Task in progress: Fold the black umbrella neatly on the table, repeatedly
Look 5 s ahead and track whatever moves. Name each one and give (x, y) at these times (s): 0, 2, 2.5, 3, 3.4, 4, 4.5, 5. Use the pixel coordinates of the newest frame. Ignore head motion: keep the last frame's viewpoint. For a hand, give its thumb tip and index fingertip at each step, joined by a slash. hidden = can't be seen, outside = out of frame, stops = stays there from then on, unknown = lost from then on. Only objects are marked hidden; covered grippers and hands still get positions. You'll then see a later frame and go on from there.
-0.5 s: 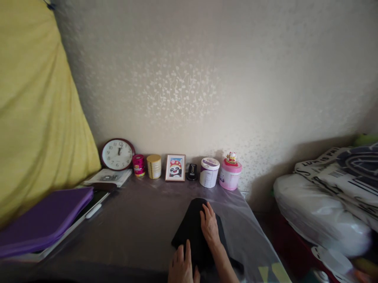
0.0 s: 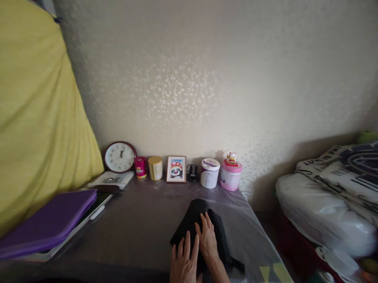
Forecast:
left hand: (194, 271)/(195, 236) (174, 267)/(175, 229) (180, 267)/(177, 232) (182, 269)/(181, 234) (182, 271)/(182, 236) (182, 266)/(182, 241) (186, 270)/(189, 240) (181, 265)/(191, 239)

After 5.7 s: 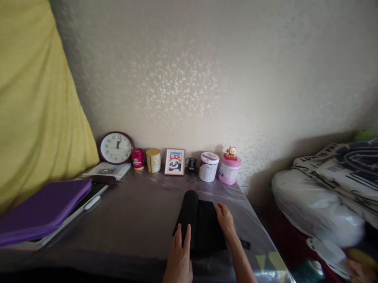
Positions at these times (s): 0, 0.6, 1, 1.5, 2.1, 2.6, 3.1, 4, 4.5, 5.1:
left hand: (180, 261)/(188, 226) (181, 257)/(188, 224) (181, 257)/(184, 225) (183, 257)/(184, 225) (185, 251)/(185, 227) (182, 253)/(189, 232) (181, 258)/(180, 230) (181, 254)/(181, 228) (183, 252)/(179, 228) (182, 252)/(181, 224)
right hand: (216, 206)/(214, 203) (217, 225)/(217, 221) (216, 221)/(216, 217) (200, 212)/(200, 205) (175, 217)/(175, 209) (173, 219)/(170, 210) (186, 219)/(180, 216) (178, 208)/(174, 210) (220, 210)/(216, 211) (210, 207)/(208, 210)

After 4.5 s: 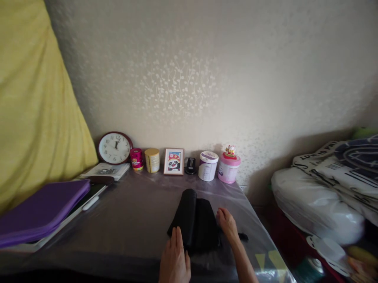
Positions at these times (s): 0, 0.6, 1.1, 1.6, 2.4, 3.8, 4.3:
left hand: (182, 253)/(178, 228) (181, 252)/(180, 224) (179, 253)/(180, 226) (179, 251)/(178, 232) (180, 252)/(179, 228) (180, 248)/(175, 227) (177, 244)/(172, 227)
right hand: (219, 210)/(215, 210) (209, 207)/(207, 210) (189, 197)/(188, 197) (182, 202)/(182, 201) (184, 218)/(178, 217) (213, 211)/(210, 210) (209, 208)/(206, 215)

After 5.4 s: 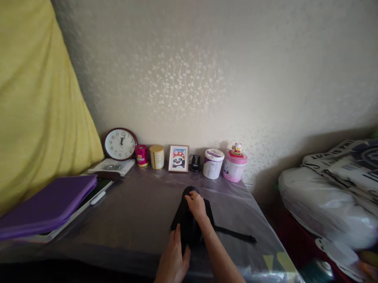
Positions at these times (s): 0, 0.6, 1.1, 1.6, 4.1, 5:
left hand: (185, 244)/(179, 225) (183, 244)/(178, 225) (183, 248)/(184, 218) (183, 249)/(182, 222) (186, 250)/(176, 223) (184, 251)/(176, 225)
right hand: (187, 196)/(188, 195) (175, 208)/(174, 207) (176, 204)/(171, 208) (184, 216)/(178, 215) (225, 210)/(223, 215) (195, 206)/(195, 200)

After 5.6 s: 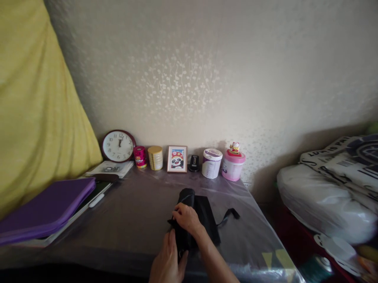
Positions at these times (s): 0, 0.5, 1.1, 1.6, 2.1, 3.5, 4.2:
left hand: (182, 247)/(177, 230) (183, 252)/(186, 229) (181, 256)/(186, 225) (180, 253)/(185, 222) (181, 248)/(185, 220) (182, 244)/(177, 217) (183, 248)/(179, 224)
right hand: (175, 213)/(173, 211) (175, 218)/(169, 218) (182, 198)/(177, 199) (211, 196)/(208, 193) (209, 206)/(207, 204) (179, 210)/(174, 209) (175, 218)/(169, 216)

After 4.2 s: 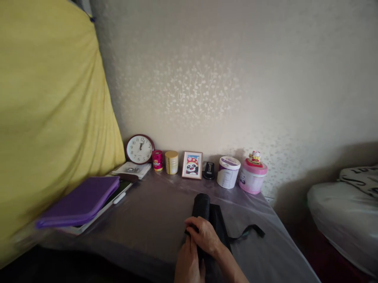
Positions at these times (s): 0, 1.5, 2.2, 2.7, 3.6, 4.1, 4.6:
right hand: (190, 227)/(184, 224) (225, 211)/(220, 210) (208, 222)/(208, 212) (197, 223)/(197, 213) (197, 232)/(191, 218) (197, 218)/(192, 212) (205, 201)/(202, 195)

